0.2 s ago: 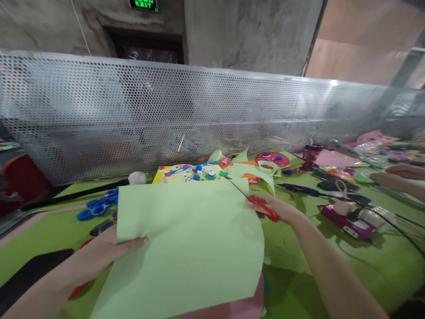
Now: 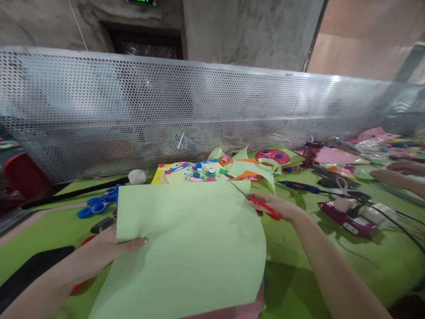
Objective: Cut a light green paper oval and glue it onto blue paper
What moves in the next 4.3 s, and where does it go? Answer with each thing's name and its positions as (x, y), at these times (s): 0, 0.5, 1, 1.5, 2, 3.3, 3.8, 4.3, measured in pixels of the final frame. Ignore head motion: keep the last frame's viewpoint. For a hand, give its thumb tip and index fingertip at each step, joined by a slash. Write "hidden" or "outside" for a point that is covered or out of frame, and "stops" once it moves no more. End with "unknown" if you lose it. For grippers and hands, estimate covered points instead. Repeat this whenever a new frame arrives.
light green paper sheet cut into an oval: (187, 248) (186, 252) (188, 254) (189, 256) (188, 259) (181, 266) (200, 205) (202, 250)
red-handled scissors: (258, 204) (257, 205) (256, 206) (257, 208) (257, 211) (247, 208) (258, 192) (263, 187)
left hand: (147, 236)/(149, 224) (147, 238)/(150, 227) (146, 242)/(150, 228) (147, 246)/(150, 234) (145, 249)/(153, 236) (153, 245)/(155, 243) unknown
right hand: (246, 206)/(252, 210) (246, 208)/(254, 212) (245, 209)/(252, 214) (246, 213)/(254, 215) (248, 219)/(251, 217) (234, 221)/(240, 210) (241, 191)/(250, 193) (242, 193)/(249, 185)

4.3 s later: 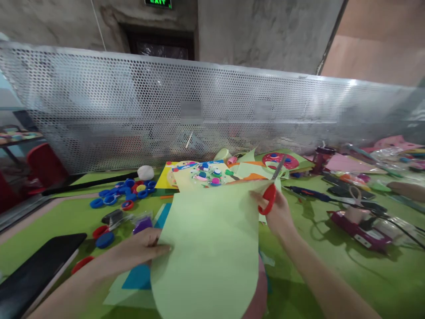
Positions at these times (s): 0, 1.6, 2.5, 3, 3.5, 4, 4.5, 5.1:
light green paper sheet cut into an oval: (207, 248) (183, 183) (185, 188) (183, 188) (181, 190) (183, 191) (190, 195) (194, 199)
red-handled scissors: (271, 190) (237, 226) (243, 220) (243, 218) (243, 215) (246, 210) (252, 208) (253, 209)
left hand: (174, 247)/(180, 244) (166, 216)/(161, 203) (179, 227)/(176, 211) (185, 242)/(191, 244) (188, 243)/(195, 256) (187, 243)/(193, 250) (187, 247)/(189, 266) (188, 254)/(190, 274)
right hand: (249, 194)/(256, 187) (231, 217)/(226, 233) (237, 209)/(232, 231) (237, 207)/(236, 231) (236, 207)/(239, 225) (239, 204)/(241, 216) (240, 207)/(244, 213) (240, 210)/(241, 210)

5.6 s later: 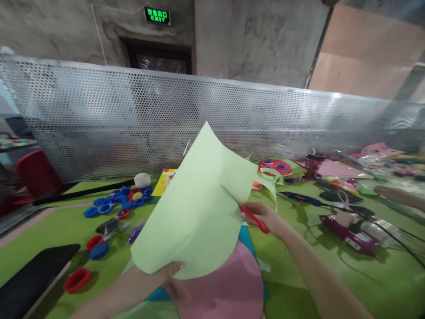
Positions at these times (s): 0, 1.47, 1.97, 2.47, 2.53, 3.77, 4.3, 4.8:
light green paper sheet cut into an oval: (196, 209) (198, 208) (194, 206) (189, 212) (188, 212) (191, 216) (196, 220) (200, 223)
red-handled scissors: (248, 214) (253, 214) (249, 220) (244, 223) (243, 223) (249, 218) (253, 217) (254, 215)
left hand: (185, 262)/(183, 284) (181, 240)/(182, 237) (164, 227)/(166, 224) unknown
right hand: (237, 216)/(240, 219) (242, 211)/(250, 221) (242, 220)/(238, 221) (236, 219)/(235, 233) (235, 217)/(238, 236) (237, 214)/(246, 225) (240, 210)/(245, 225) (242, 210)/(249, 221)

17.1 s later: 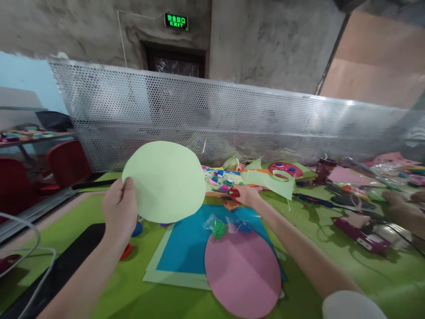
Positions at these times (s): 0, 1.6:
light green paper sheet cut into an oval: (164, 182) (187, 197)
red-handled scissors: (231, 193) (231, 207)
cream collage picture with bottle caps: (221, 181) (250, 199)
left hand: (136, 179)/(134, 179) (159, 187)/(156, 187)
right hand: (233, 197)/(233, 191) (219, 207)/(219, 206)

